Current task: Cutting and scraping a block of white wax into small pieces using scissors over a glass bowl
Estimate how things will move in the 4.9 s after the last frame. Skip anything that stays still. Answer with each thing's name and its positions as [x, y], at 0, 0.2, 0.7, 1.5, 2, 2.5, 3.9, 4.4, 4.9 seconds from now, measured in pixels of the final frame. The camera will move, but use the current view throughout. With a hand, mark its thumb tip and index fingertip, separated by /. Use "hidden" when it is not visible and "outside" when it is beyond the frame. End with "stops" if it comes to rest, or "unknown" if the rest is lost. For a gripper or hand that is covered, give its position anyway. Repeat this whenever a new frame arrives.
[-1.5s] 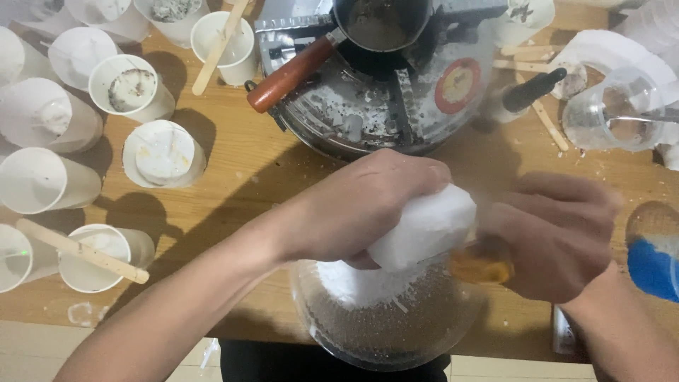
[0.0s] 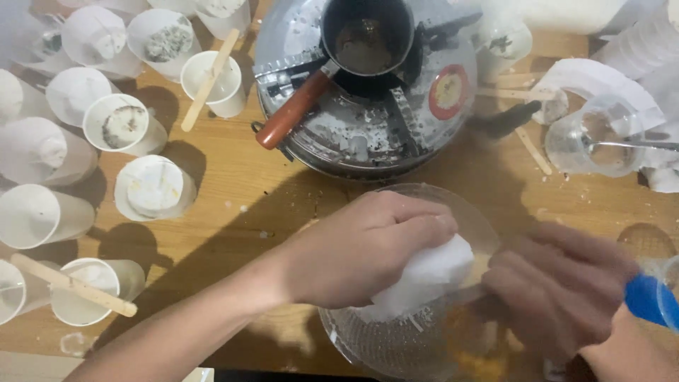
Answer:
left hand: [451, 223]/[413, 259] [453, 221]/[414, 263] [461, 238]/[425, 271] [450, 226]/[427, 270] [447, 226]/[433, 269] [451, 229]/[458, 276] [473, 192]/[468, 243] [492, 205]/[501, 220] [461, 201]/[479, 242]
right hand: [482, 295]/[499, 280] [480, 302]/[501, 270] [480, 320]/[498, 281] [465, 303]/[479, 271] [488, 288]/[513, 270] [532, 247]/[522, 263] [533, 213]/[560, 228] [518, 220]/[530, 245] [511, 231]/[515, 246]

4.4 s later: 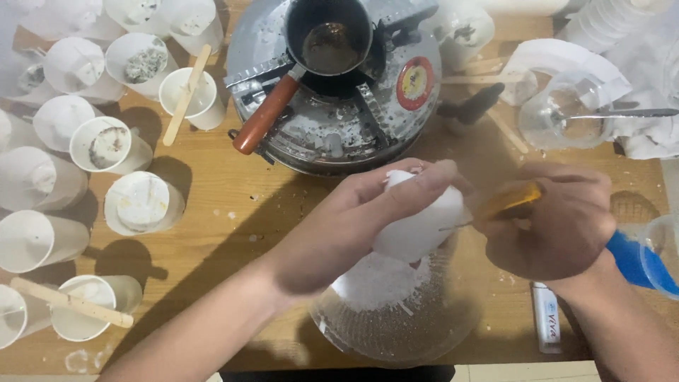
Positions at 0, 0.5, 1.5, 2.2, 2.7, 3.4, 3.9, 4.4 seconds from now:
left hand: [444, 176]/[464, 193] [420, 177]/[443, 214] [431, 200]/[426, 229] [425, 196]/[425, 223] [425, 201]/[415, 230] [430, 207]/[425, 232] [429, 205]/[423, 229] [431, 211]/[427, 233]
right hand: [492, 195]/[506, 218] [482, 205]/[490, 220] [473, 218]/[487, 234] [451, 245]/[481, 236] [468, 248]/[484, 248] [443, 270]/[473, 246] [432, 280]/[479, 263] [459, 246]/[493, 262]

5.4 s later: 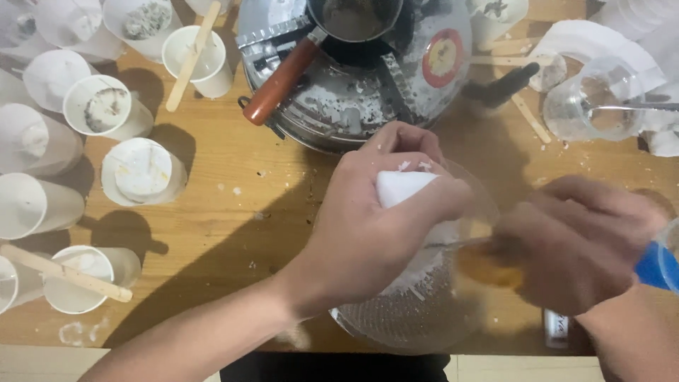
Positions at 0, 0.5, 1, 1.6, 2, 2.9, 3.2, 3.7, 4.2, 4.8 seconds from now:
left hand: [470, 194]/[457, 219] [462, 191]/[446, 219] [466, 189]/[452, 216] [469, 190]/[459, 218] [463, 188]/[453, 213] [473, 196]/[464, 217] [470, 191]/[462, 214] [465, 196]/[460, 219] [455, 132]/[486, 184] [447, 135]/[462, 223]
right hand: [516, 239]/[500, 237] [483, 246]/[509, 250] [491, 240]/[509, 247] [483, 227]/[497, 223] [466, 245]/[492, 241] [472, 226]/[509, 235] [485, 228]/[506, 225] [476, 237]/[489, 244] [554, 200]/[582, 174] [516, 228]/[522, 234]

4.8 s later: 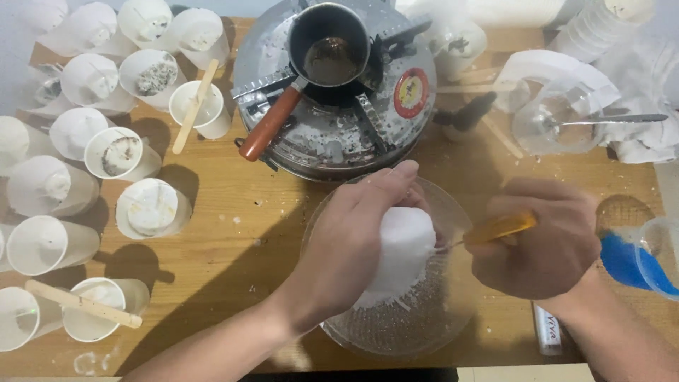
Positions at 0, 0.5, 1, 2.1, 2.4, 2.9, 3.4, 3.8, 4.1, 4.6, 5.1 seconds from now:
left hand: [408, 162]/[429, 236] [384, 151]/[410, 213] [354, 143]/[390, 199] [467, 216]/[473, 217] [435, 193]/[440, 176] [400, 176]/[398, 187] [398, 185]/[394, 203] [390, 176]/[382, 208] [389, 172]/[375, 213] [391, 173]/[371, 215] [389, 161]/[352, 211]
right hand: [478, 238]/[492, 243] [449, 237]/[441, 248] [479, 259]/[494, 218] [444, 257]/[442, 204] [489, 261]/[472, 189] [481, 197]/[485, 193] [476, 212]/[498, 206] [488, 219]/[487, 195] [491, 214]/[504, 223] [484, 213]/[488, 211] [483, 202]/[501, 221]

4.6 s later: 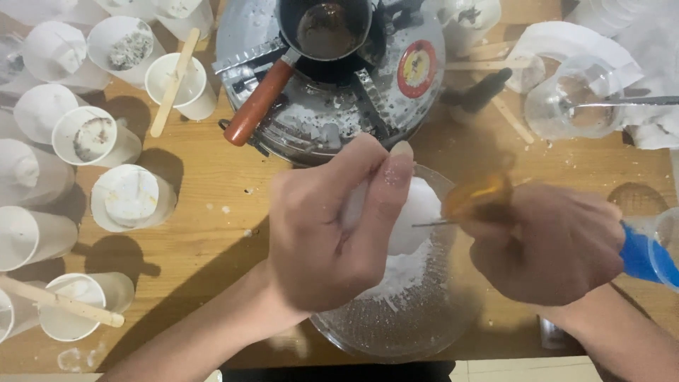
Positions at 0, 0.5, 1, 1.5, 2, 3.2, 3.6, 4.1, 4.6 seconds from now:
left hand: [397, 161]/[372, 209] [395, 147]/[351, 205] [416, 171]/[372, 215] [429, 187]/[421, 210] [428, 188]/[413, 212] [431, 191]/[417, 217] [416, 167]/[379, 207] [393, 147]/[363, 194] [373, 141]/[358, 191]
right hand: [493, 202]/[497, 200] [493, 191]/[510, 211] [474, 216]/[505, 193] [471, 233]/[513, 217] [460, 249]/[508, 230] [453, 267]/[482, 228] [437, 264]/[474, 234] [502, 192]/[507, 200] [468, 206]/[492, 193]

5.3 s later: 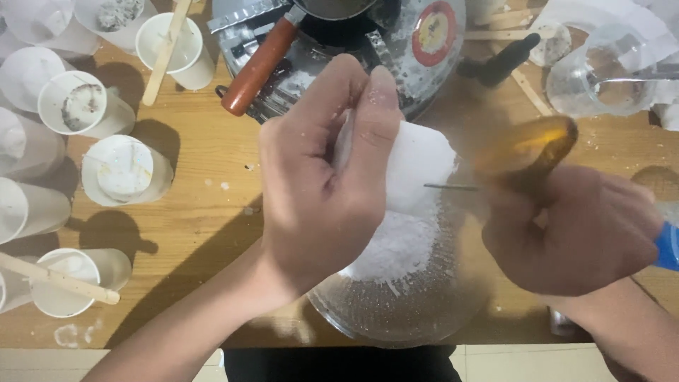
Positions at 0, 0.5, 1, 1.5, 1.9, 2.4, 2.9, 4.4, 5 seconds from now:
left hand: [384, 87]/[353, 156] [415, 86]/[404, 141] [436, 227]/[442, 191] [418, 199]/[439, 175] [422, 206]/[445, 183] [423, 184]/[431, 186] [410, 135]/[380, 194] [419, 115]/[359, 188] [404, 114]/[356, 175]
right hand: [514, 180]/[536, 206] [471, 220]/[486, 192] [494, 240]/[498, 207] [478, 220]/[494, 197] [482, 248]/[499, 207] [481, 243]/[505, 200] [451, 251]/[474, 222] [486, 220]/[506, 223] [472, 204]/[499, 216]

